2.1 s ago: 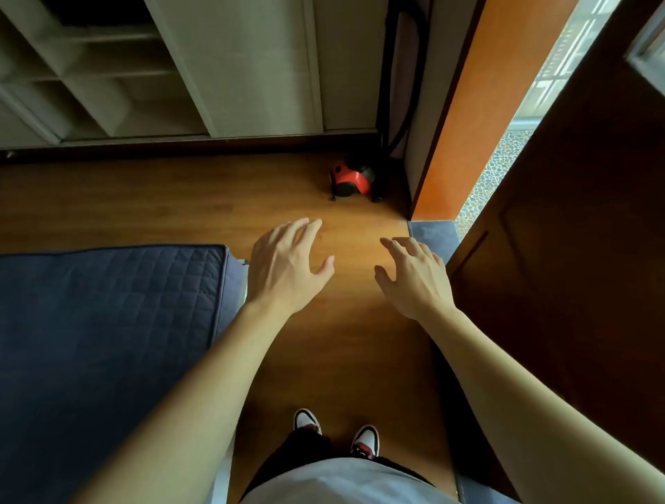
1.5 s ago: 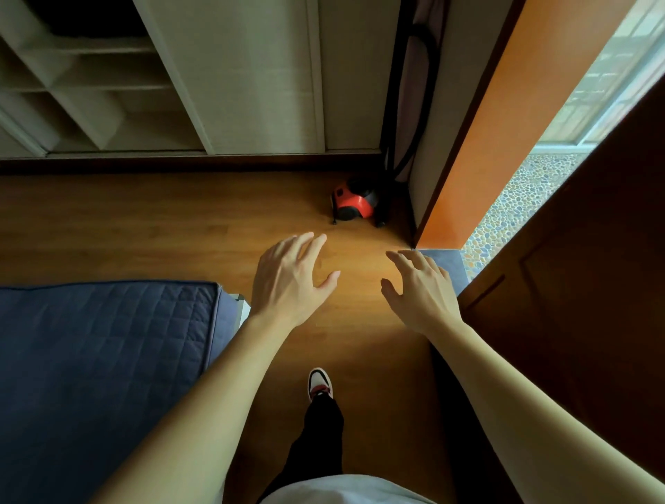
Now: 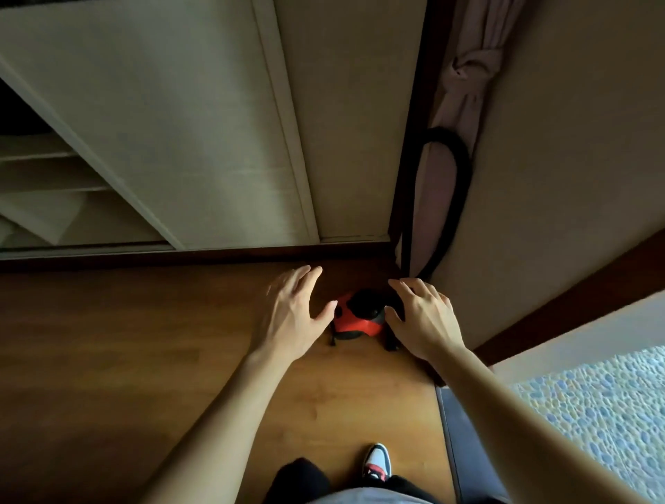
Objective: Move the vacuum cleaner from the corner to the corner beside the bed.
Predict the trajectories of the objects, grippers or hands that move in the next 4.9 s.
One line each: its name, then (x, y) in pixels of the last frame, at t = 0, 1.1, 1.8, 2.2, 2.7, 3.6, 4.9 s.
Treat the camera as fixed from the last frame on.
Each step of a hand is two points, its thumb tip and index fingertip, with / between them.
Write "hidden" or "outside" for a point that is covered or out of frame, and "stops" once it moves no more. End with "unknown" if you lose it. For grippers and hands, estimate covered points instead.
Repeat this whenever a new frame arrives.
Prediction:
red and black vacuum cleaner: (359, 315) (359, 315) (359, 315) (359, 315) (360, 318) (356, 316) (292, 229)
left hand: (333, 300)/(316, 271) (309, 216)/(314, 204) (353, 273)/(354, 267) (367, 302)/(370, 293) (374, 300)/(373, 297) (368, 300)/(361, 299) (296, 182)/(282, 187)
right hand: (388, 309)/(393, 282) (365, 249)/(383, 243) (389, 287)/(401, 278) (393, 290)/(407, 282) (398, 278)/(400, 274) (392, 278)/(392, 279) (319, 149)/(323, 151)

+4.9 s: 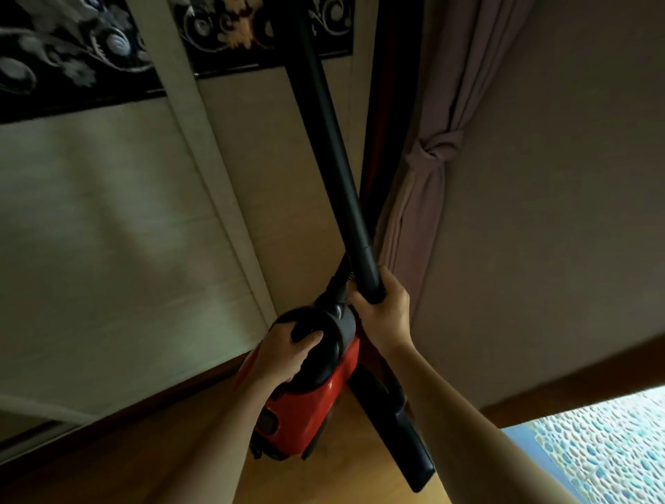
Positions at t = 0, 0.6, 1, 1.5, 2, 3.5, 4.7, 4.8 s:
red and black vacuum cleaner: (310, 380) (227, 444) outside outside outside hidden hidden hidden
left hand: (320, 333)/(307, 351) (208, 383)/(205, 406) outside outside unknown
right hand: (351, 290)/(362, 294) (258, 305)/(284, 313) (104, 469)/(140, 458) outside unknown

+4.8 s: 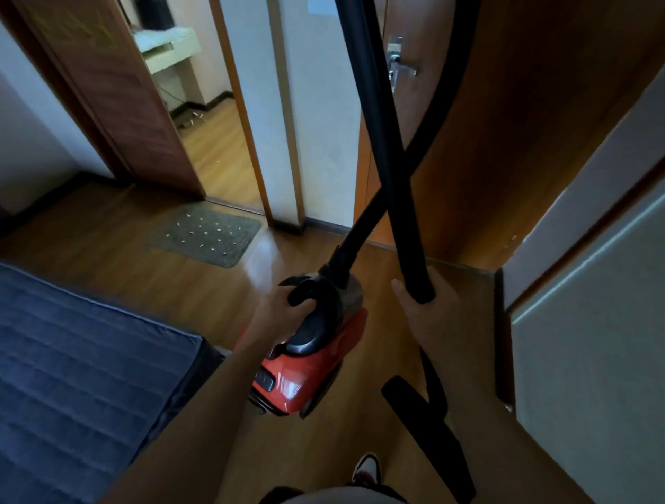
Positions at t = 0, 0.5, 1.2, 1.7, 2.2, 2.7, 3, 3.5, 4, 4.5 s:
red and black vacuum cleaner: (310, 346) (294, 257) (207, 167) (177, 148) (141, 123) (85, 135) (30, 137) outside outside outside
black power cord with plug: (237, 428) (258, 317) (196, 226) (168, 186) (140, 180) (115, 175) (68, 172) outside outside outside
left hand: (312, 302)/(307, 312) (285, 229)/(282, 233) (209, 158)/(207, 160) (169, 142)/(167, 143) (122, 119)/(122, 119) (65, 132)/(69, 138) (18, 134)/(18, 136) outside outside outside
right hand: (395, 286)/(403, 292) (346, 201)/(354, 199) (238, 126)/(244, 120) (193, 108)/(198, 107) (145, 93)/(151, 89) (84, 103)/(89, 98) (30, 104)/(35, 100) outside outside outside

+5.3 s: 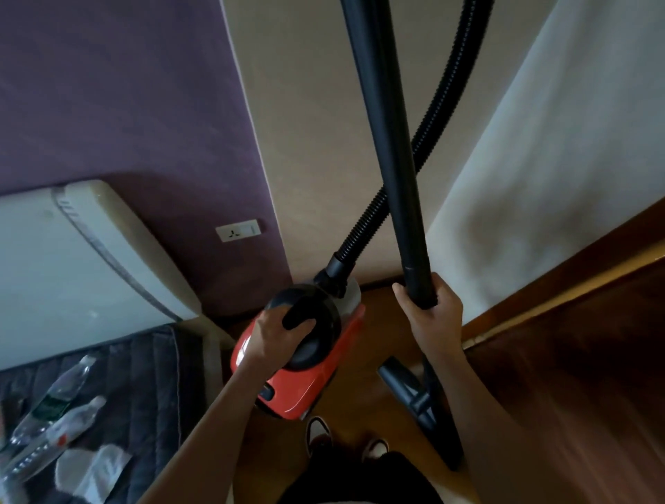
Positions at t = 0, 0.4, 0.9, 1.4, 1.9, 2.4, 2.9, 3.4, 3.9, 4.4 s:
red and black vacuum cleaner: (299, 355) (316, 345) (326, 343) (338, 337) (343, 336) (345, 336) (344, 334) (343, 332) stops
black power cord with plug: hidden hidden hidden (315, 358) (309, 342) stops
left hand: (309, 322)/(304, 326) (331, 305)/(329, 306) (347, 310)/(345, 310) (355, 318)/(352, 321) (359, 323)/(354, 326) (362, 321)/(358, 322) (365, 319)/(363, 312) (364, 314)/(361, 308) stops
right hand: (394, 289)/(408, 300) (417, 270)/(430, 275) (402, 284)/(409, 286) (396, 294)/(400, 297) (392, 294)/(395, 299) (391, 293)/(396, 292) (393, 295)/(398, 291) (394, 288)/(399, 284) stops

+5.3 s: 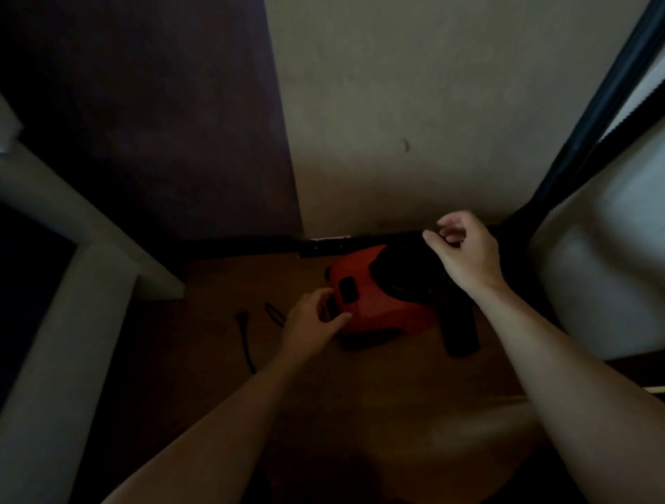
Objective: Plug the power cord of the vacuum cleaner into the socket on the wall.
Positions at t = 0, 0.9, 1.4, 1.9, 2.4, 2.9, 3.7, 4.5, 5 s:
black power cord with plug: (253, 358) (253, 358) (271, 324) (265, 325) (276, 318) (271, 349) (260, 337) (261, 350) (291, 350)
left hand: (349, 313)/(332, 288) (323, 316)/(315, 302) (333, 296)/(323, 285) (333, 285)/(326, 281) (327, 336)/(320, 332) (328, 333)/(333, 322) (324, 302)/(330, 277) (336, 330)/(332, 334) (312, 308)/(312, 303)
right hand: (425, 234)/(437, 228) (366, 300)/(352, 270) (376, 295)/(368, 273) (377, 291)/(368, 274) (361, 272)/(378, 264) stops

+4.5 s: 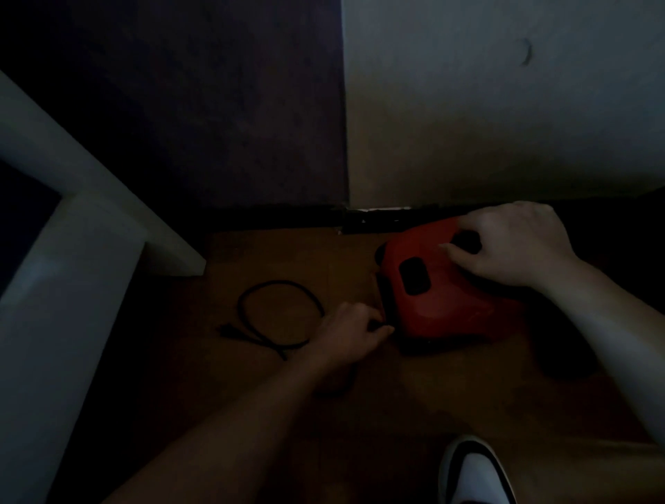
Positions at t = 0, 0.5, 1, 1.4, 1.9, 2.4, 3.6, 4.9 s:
black power cord with plug: (291, 345) (329, 347) (315, 351) (323, 358) (325, 362) (316, 356) (335, 371) (334, 375)
left hand: (392, 327)/(385, 332) (358, 296)/(359, 290) (389, 323)/(381, 307) (384, 310)/(387, 323) (361, 315)/(365, 315) (395, 312)/(384, 308) (392, 306)/(385, 306) (385, 313)/(381, 321)

